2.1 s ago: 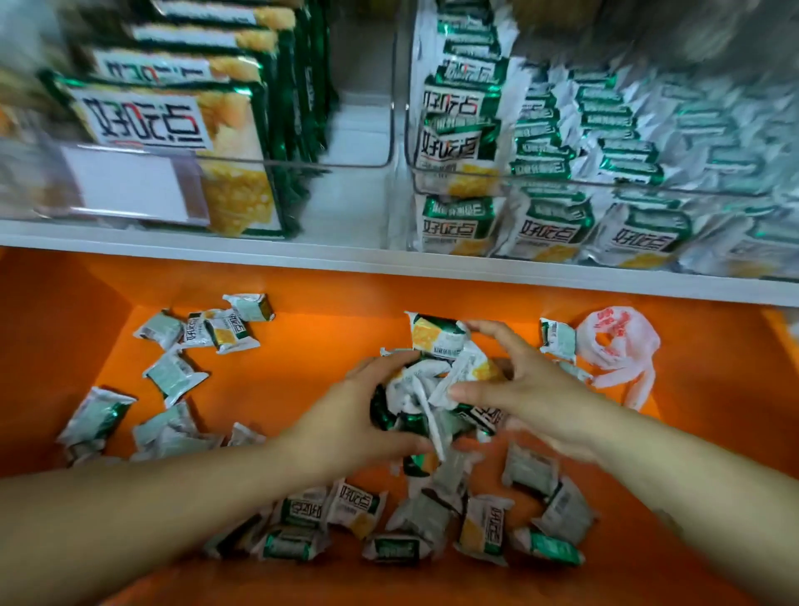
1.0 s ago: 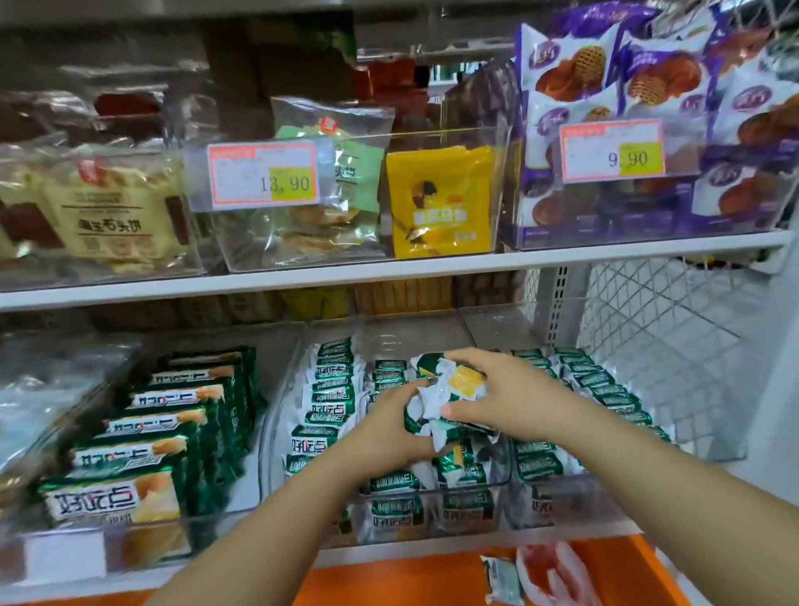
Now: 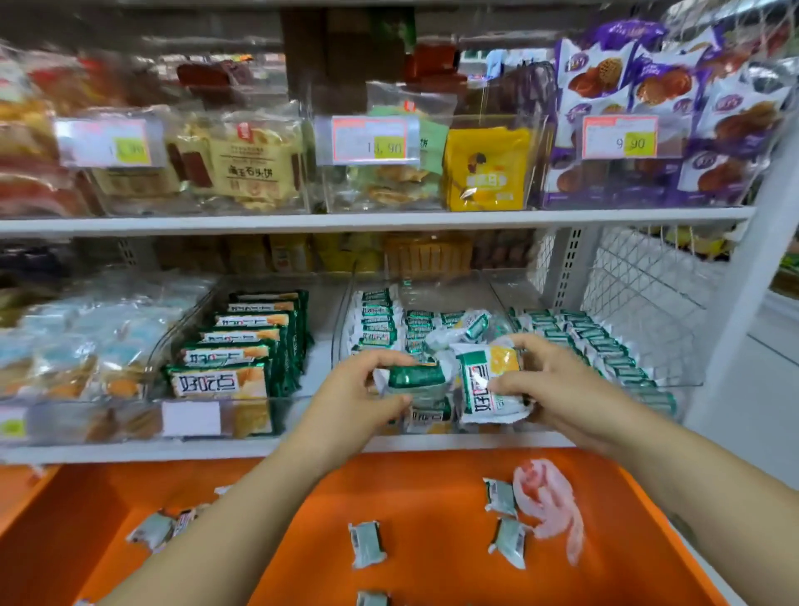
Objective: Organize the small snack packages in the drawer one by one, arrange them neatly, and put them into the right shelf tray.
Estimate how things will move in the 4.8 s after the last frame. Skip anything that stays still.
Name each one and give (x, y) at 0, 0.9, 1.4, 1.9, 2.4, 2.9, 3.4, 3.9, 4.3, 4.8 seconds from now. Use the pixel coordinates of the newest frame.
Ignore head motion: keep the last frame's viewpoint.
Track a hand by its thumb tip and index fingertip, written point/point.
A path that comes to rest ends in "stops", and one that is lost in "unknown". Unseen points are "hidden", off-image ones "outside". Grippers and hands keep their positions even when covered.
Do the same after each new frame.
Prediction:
small green and white snack packet: (489, 381) (456, 454) (458, 439) (429, 455) (419, 436) (447, 298) (425, 298) (405, 305) stops
small green and white snack packet: (413, 379) (411, 466) (405, 446) (389, 448) (387, 414) (445, 282) (429, 285) (406, 291) stops
left hand: (409, 390)/(420, 356) (408, 477)/(420, 467) (421, 452)/(391, 391) (408, 445)/(419, 425) (416, 443)/(414, 381) (354, 340)/(354, 318) (345, 300)/(348, 291) (341, 293)/(344, 286) stops
right hand: (482, 390)/(478, 355) (452, 453)/(445, 420) (461, 439)/(446, 398) (432, 456)/(444, 434) (419, 457)/(410, 398) (442, 309)/(449, 271) (425, 309)/(432, 276) (409, 303)/(404, 280) (415, 319)/(412, 284) (411, 310)/(412, 280)

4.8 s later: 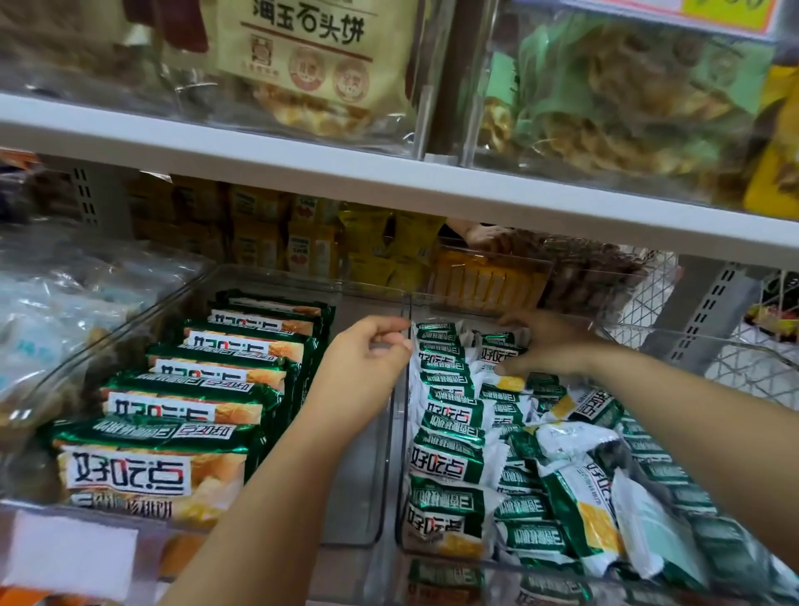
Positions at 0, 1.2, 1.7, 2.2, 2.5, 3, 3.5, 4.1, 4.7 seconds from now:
small green and white snack packet: (587, 404) (569, 350) (486, 342) (481, 340) (488, 346) (488, 348) (516, 352) (559, 368) (524, 379)
small green and white snack packet: (576, 440) (576, 440) (542, 444) (568, 425) (583, 406) (590, 415) (568, 427) (606, 419) (532, 409)
left hand: (401, 331)/(407, 312) (458, 321)/(469, 313) (492, 330)/(461, 269) (485, 317)/(440, 258) (489, 316)/(465, 283) (489, 317)/(468, 316) (537, 308)/(527, 330) (595, 441)/(583, 275) (463, 356)/(452, 305)
right hand: (493, 367)/(493, 318) (558, 372)/(575, 325) (535, 446)/(525, 387) (581, 440)/(560, 427) (612, 405)/(608, 396) (593, 408)/(619, 414) (568, 427)/(583, 390) (560, 460)/(530, 321) (522, 428)/(512, 352)

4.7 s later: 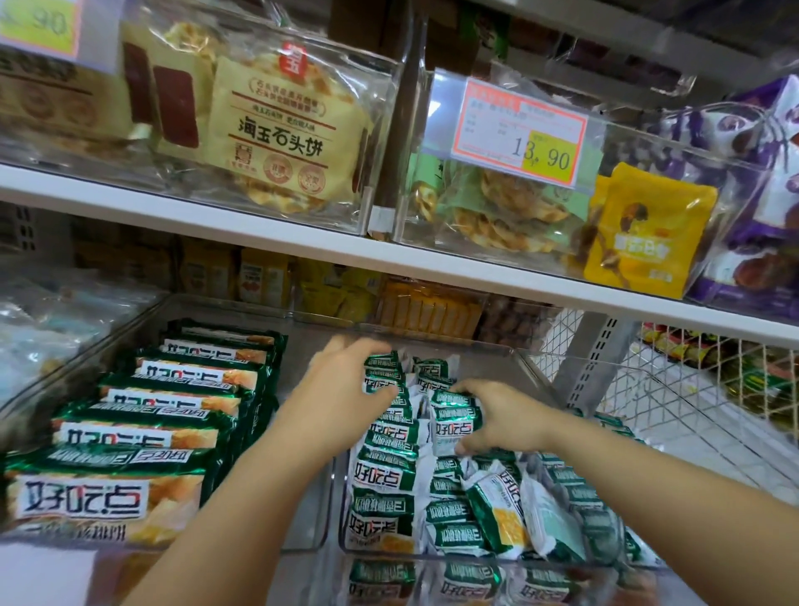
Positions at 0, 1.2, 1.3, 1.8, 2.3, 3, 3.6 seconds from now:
small green and white snack packet: (454, 400) (440, 388) (440, 388) (440, 388) (440, 388) hidden hidden
small green and white snack packet: (454, 425) (442, 413) (442, 413) (442, 413) (442, 413) hidden hidden
small green and white snack packet: (499, 506) (499, 504) (498, 502) (448, 426) (447, 434) (451, 426) hidden
small green and white snack packet: (553, 521) (553, 521) (553, 521) (553, 521) (553, 521) (517, 462) (495, 388)
left hand: (400, 382)/(393, 337) (412, 396)/(413, 351) (409, 397)/(408, 352) (387, 391)/(387, 350) (384, 396)/(383, 356) (495, 443)/(499, 398) (482, 392)/(476, 344)
right hand: (451, 442)/(446, 377) (486, 517)/(472, 430) (486, 521)/(481, 438) (443, 444)/(428, 399) (458, 452)/(450, 405) (496, 433)/(487, 434) (490, 406)/(497, 355)

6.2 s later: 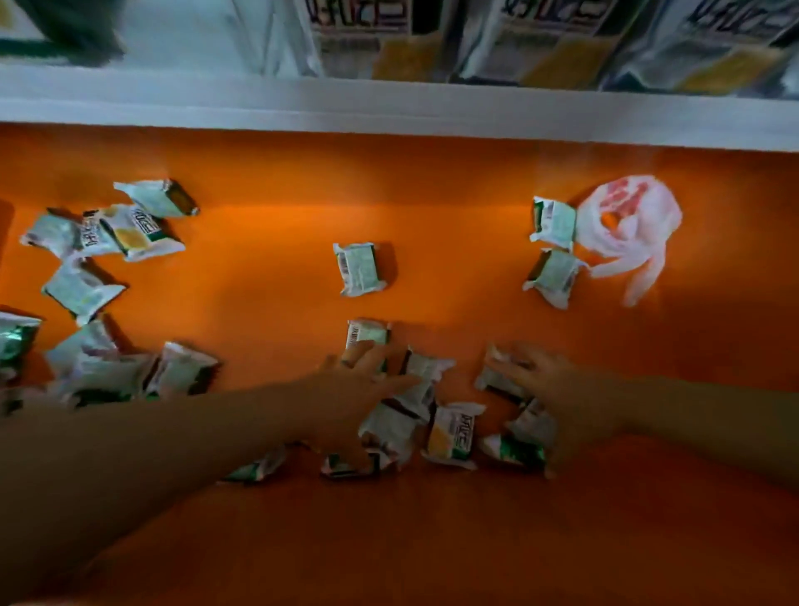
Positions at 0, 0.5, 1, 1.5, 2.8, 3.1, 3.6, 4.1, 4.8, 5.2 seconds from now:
small green and white snack packet: (366, 337) (325, 295) (294, 300) stops
small green and white snack packet: (390, 431) (359, 411) (370, 388) (367, 418) (369, 369) (378, 375) (383, 371) (382, 366) (362, 353) (359, 347)
small green and white snack packet: hidden (378, 351) (356, 322) (340, 345) (369, 311) (375, 318) (377, 319) (376, 314) (357, 301) (361, 297)
small green and white snack packet: hidden hidden hidden hidden (398, 294) (395, 296) (390, 283) (387, 274) (367, 269) (377, 272)
small green and white snack packet: (453, 434) (410, 374) (399, 332) (384, 352) hidden (410, 332) (411, 322) (409, 311) (405, 306) (405, 312)
small green and white snack packet: (503, 375) (461, 342) (430, 278) (427, 290) (425, 294) hidden hidden hidden (413, 253) (413, 260)
small green and white snack packet: (533, 425) hidden hidden hidden (422, 364) (422, 364) (426, 358) (425, 345) (429, 332) (426, 340)
left hand: (373, 463)/(421, 369) (355, 377)/(381, 315) (374, 397)/(379, 310) (345, 403)/(367, 318) (373, 371)/(370, 269) (383, 371)/(379, 276) (386, 364)/(388, 284) (389, 359)/(386, 275) (371, 342)/(361, 261) (369, 335)/(373, 265)
right hand: (521, 458)/(482, 354) (459, 384)/(451, 311) (433, 369)/(437, 273) (422, 379)/(412, 304) (396, 338)/(410, 255) (413, 368)/(392, 267) (426, 345)/(393, 294) (420, 327)/(396, 293) (427, 311)/(402, 234) (420, 325)/(395, 278)

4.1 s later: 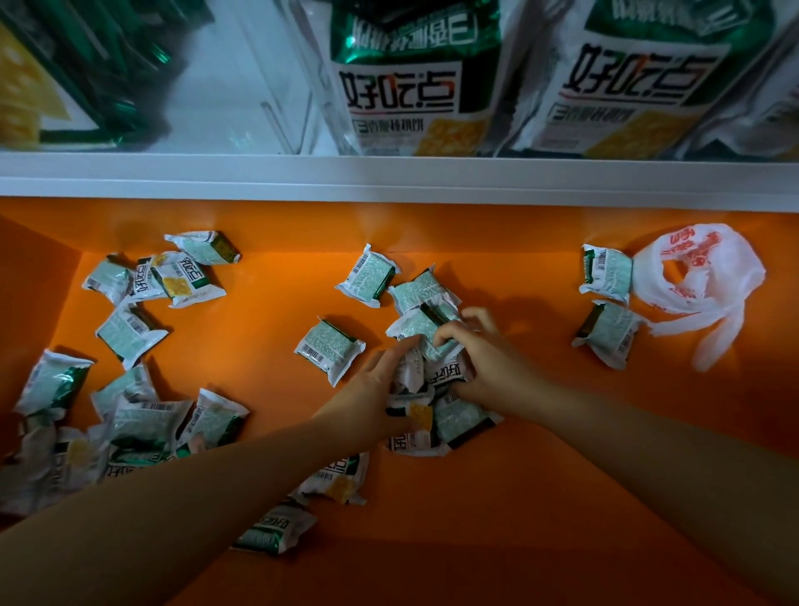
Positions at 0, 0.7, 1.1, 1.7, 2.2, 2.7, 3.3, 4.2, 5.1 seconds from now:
small green and white snack packet: (415, 425) (394, 408) (391, 401) (416, 416) (422, 417) (420, 462) hidden hidden hidden
small green and white snack packet: (409, 370) (391, 354) (396, 350) (408, 364) (414, 363) (437, 345) hidden hidden hidden
small green and white snack packet: (422, 327) (402, 321) (412, 323) (431, 341) (438, 345) (495, 318) hidden hidden hidden
small green and white snack packet: (446, 369) (441, 361) (441, 368) (458, 389) (469, 392) (561, 410) hidden hidden hidden
small green and white snack packet: hidden (451, 304) (450, 310) (461, 331) (479, 341) (570, 319) hidden hidden hidden
small green and white snack packet: (463, 417) (468, 401) (465, 408) (486, 422) (514, 414) (692, 481) hidden hidden hidden
left hand: (423, 419)/(422, 329) (404, 399)/(396, 312) (402, 391)/(408, 315) (426, 406)/(422, 331) (433, 406)/(426, 330) (455, 457)/(483, 315) unknown
right hand: (457, 385)/(432, 348) (464, 367)/(439, 284) (457, 382)/(431, 328) (468, 387)/(456, 361) (484, 378)/(492, 375) (586, 378)/(592, 365) unknown

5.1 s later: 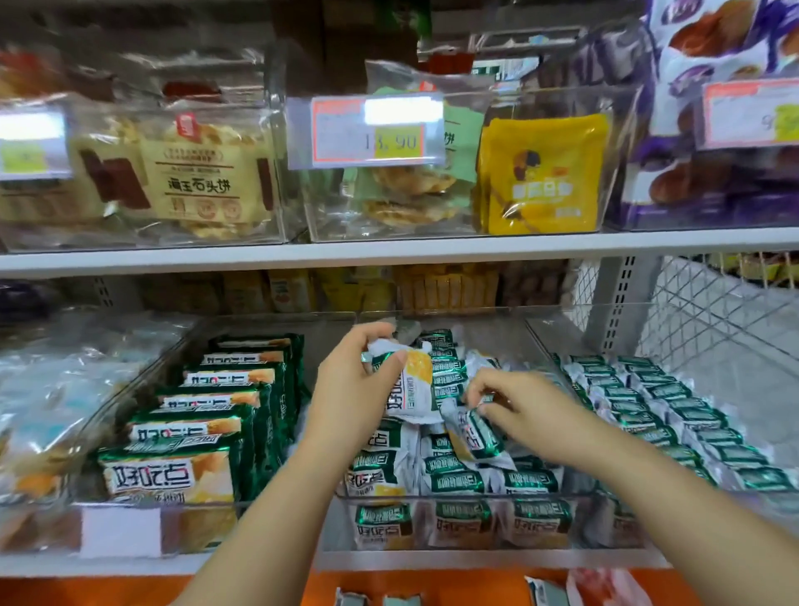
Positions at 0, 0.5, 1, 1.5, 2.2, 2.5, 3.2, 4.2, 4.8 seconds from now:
small green and white snack packet: (407, 381) (419, 379) (474, 429) (457, 452) (440, 428) (444, 434) stops
small green and white snack packet: hidden hidden (376, 346) (376, 346) (376, 346) (376, 346) (376, 346) (385, 357) (432, 360)
small green and white snack packet: (474, 432) (456, 416) hidden hidden hidden hidden hidden hidden hidden
small green and white snack packet: hidden hidden hidden (489, 372) (489, 372) (489, 372) (490, 371) (494, 347) (476, 348)
small green and white snack packet: hidden hidden (519, 433) (512, 436) (486, 438) (457, 471) stops
left hand: (402, 347)/(396, 325) (434, 354)/(413, 317) (502, 416)/(506, 373) (462, 451)/(484, 388) (448, 439)/(460, 399) (426, 431)/(438, 405) (440, 405)/(443, 392) (386, 367)/(374, 334) (429, 371)/(448, 344)
right hand: (471, 404)/(467, 413) (459, 420)/(455, 399) (507, 405)/(487, 378) (513, 459)/(505, 403) (492, 459)/(477, 418) (458, 487)/(471, 449) (494, 387)/(487, 344) (498, 363)/(515, 337) (478, 386)/(478, 348)

